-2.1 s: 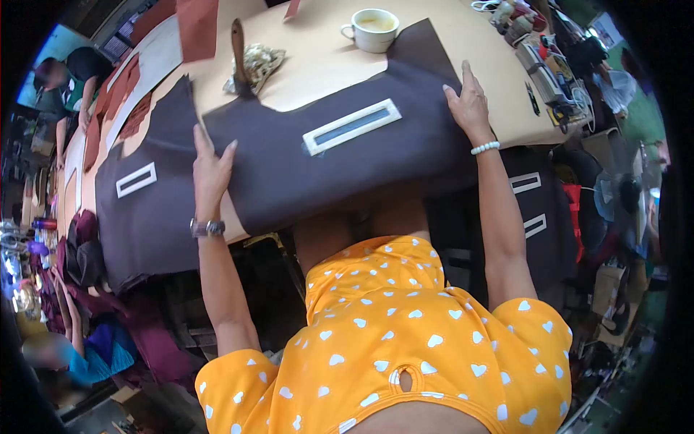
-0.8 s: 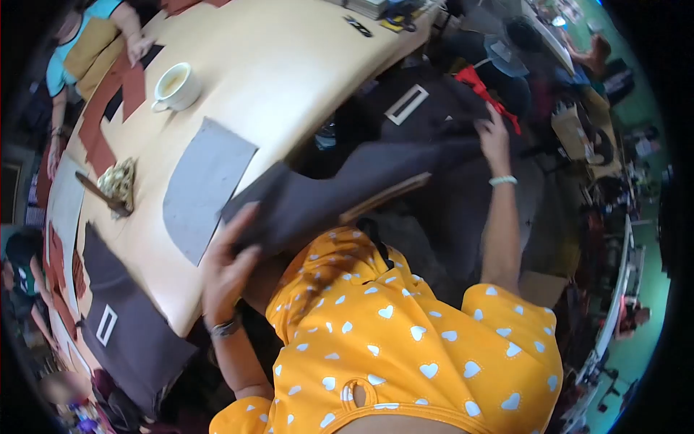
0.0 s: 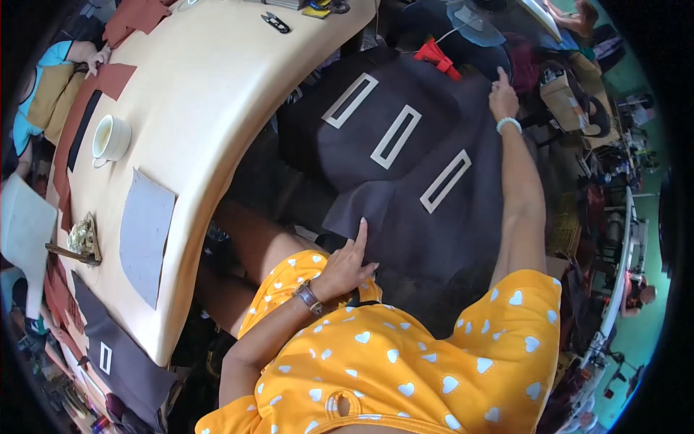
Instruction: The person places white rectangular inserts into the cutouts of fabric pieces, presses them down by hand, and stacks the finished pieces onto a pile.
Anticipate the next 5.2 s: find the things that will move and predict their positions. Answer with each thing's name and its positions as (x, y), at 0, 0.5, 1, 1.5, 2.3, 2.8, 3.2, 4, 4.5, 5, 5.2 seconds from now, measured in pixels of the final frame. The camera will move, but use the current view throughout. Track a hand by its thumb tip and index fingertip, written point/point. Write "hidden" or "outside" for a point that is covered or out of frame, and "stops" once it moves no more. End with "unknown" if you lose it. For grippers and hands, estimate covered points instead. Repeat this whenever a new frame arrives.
dark fabric panel with white rectangular frame: (439, 195) (429, 183) (397, 215) stops
dark fabric panel with white rectangular frame: (121, 360) (121, 360) (121, 360) (123, 368) (133, 332) (180, 242) (166, 245) (160, 242) stops
left hand: (373, 266)/(361, 217) (366, 253)/(344, 210) (175, 271)/(153, 258) (119, 329)/(104, 334) (142, 289)/(137, 286) (121, 298)/(108, 305) (116, 312)/(116, 318) (119, 307)/(104, 307) stops
right hand: (494, 87)/(497, 68) (461, 82)/(466, 63) (243, 92)/(235, 60) (142, 248)/(111, 238) (114, 249)/(100, 211) (169, 130)/(151, 95) (155, 120)/(137, 90) (97, 171)/(112, 135) (107, 150)/(106, 151) (150, 197)/(126, 197) (166, 204)/(142, 207)

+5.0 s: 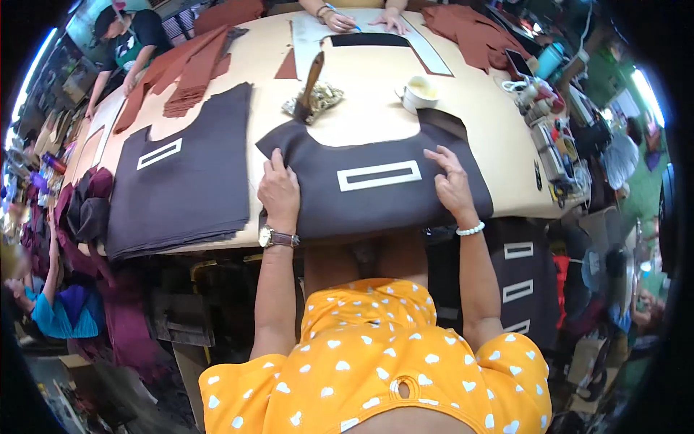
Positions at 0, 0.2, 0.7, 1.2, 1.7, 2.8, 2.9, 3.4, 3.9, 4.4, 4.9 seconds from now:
dark fabric panel with white rectangular frame: (380, 187) (380, 187) (380, 187) (380, 187) (380, 187) (376, 188) (376, 189) (364, 186) (484, 294) (503, 335) (512, 268)
left hand: (289, 169)/(278, 150) (290, 170)/(278, 151) (288, 169)/(278, 151) (287, 168)/(277, 151) (289, 170)/(277, 154) (283, 177)/(255, 166) (272, 175)/(255, 162) (249, 167)/(248, 133) (439, 273)/(456, 258) (473, 303)/(495, 284) (464, 257)/(470, 232)
right hand: (444, 178)/(428, 151) (433, 189)/(416, 165) (419, 189)/(420, 166) (426, 186)/(416, 158) (392, 192)/(385, 163) (467, 154)/(486, 137) (468, 149)/(486, 135) (457, 146)/(472, 130) (541, 323)/(554, 313) (558, 331)/(569, 324) (556, 239)/(565, 233)

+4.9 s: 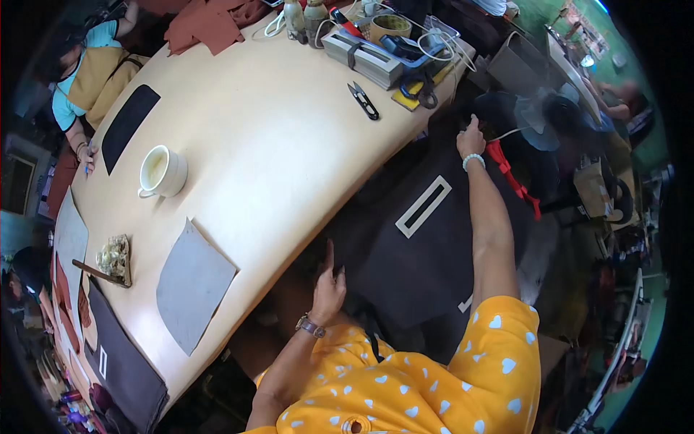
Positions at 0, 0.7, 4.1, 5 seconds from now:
dark fabric panel with white rectangular frame: (423, 222) (399, 240) stops
left hand: (342, 272)/(329, 242) (292, 320)/(278, 295) unknown
right hand: (465, 133)/(472, 116) (418, 137)/(453, 103) unknown

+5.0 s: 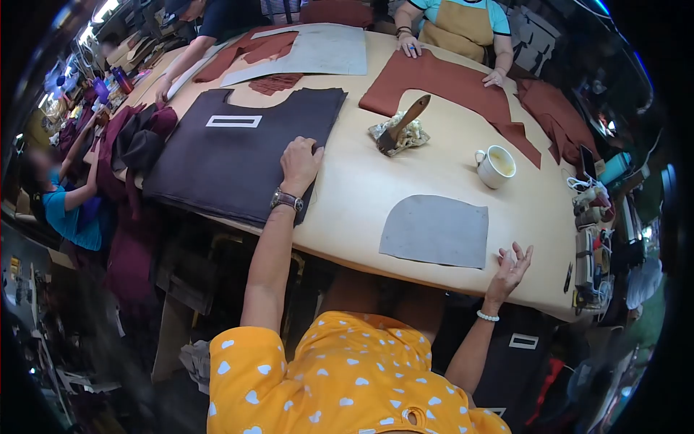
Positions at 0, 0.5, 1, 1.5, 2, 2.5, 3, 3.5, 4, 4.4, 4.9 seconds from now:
dark fabric panel with white rectangular frame: (233, 150) (233, 149) (233, 148) (233, 148) (277, 194) (398, 238) (426, 238) stops
left hand: (320, 149)/(314, 143) (323, 148)/(317, 146) (313, 146)/(310, 141) (307, 140)/(302, 141) (379, 221)/(374, 217) (414, 243)/(411, 227) (368, 210)/(366, 189) (389, 225)/(381, 201) stops
right hand: (509, 254)/(530, 245) (506, 254)/(527, 245) (504, 254)/(526, 244) (503, 250)/(521, 240) (386, 190)/(423, 167) (504, 236)/(529, 220) (521, 230)/(539, 209) (486, 167)/(503, 169) (511, 189)/(501, 179) (474, 253)/(463, 229) (468, 254)/(473, 232)

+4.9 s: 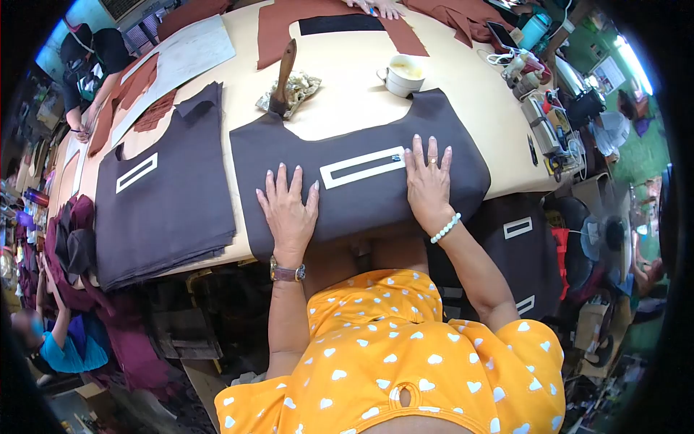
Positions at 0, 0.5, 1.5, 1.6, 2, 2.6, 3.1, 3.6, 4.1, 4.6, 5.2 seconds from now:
dark fabric panel with white rectangular frame: (365, 180) (365, 180) (365, 180) (365, 180) (365, 180) (366, 179) (432, 208) (502, 369) (506, 303) (510, 282) (528, 276)
right hand: (415, 174)/(409, 150) (417, 171)/(403, 142) (344, 194)/(323, 167) (343, 194)/(321, 169) (419, 155)/(414, 125) (450, 121)/(466, 101) (521, 180)/(538, 161) (563, 362)/(575, 351) (562, 275)/(572, 266) (555, 239)/(565, 229) (529, 192)/(549, 183)

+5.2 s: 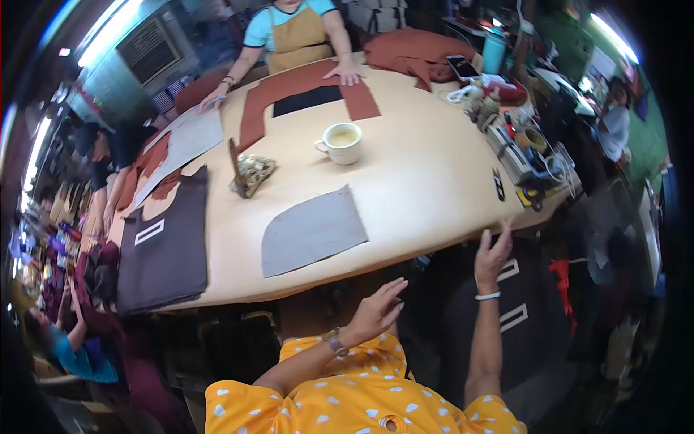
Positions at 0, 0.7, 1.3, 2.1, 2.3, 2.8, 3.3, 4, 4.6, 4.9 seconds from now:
dark fabric panel with white rectangular frame: (163, 250) (163, 250) (156, 253) (231, 247) (257, 246) (304, 234) (307, 259) (315, 242) (327, 245) (327, 246)
left hand: (399, 306)/(405, 282) (200, 237)/(193, 233) (197, 230)/(194, 229) (316, 270)/(313, 261) (359, 285)/(355, 272) (226, 234)/(212, 231) (216, 272)/(205, 257) (231, 259)/(221, 241) stops
right hand: (487, 233)/(511, 217) (358, 223)/(368, 197) (358, 223)/(366, 198) (312, 232)/(326, 192) (362, 218)/(367, 181) (389, 197)/(402, 165) (405, 208)/(414, 176) (392, 166)/(400, 139) (324, 152)/(346, 138) (354, 147)/(349, 140)

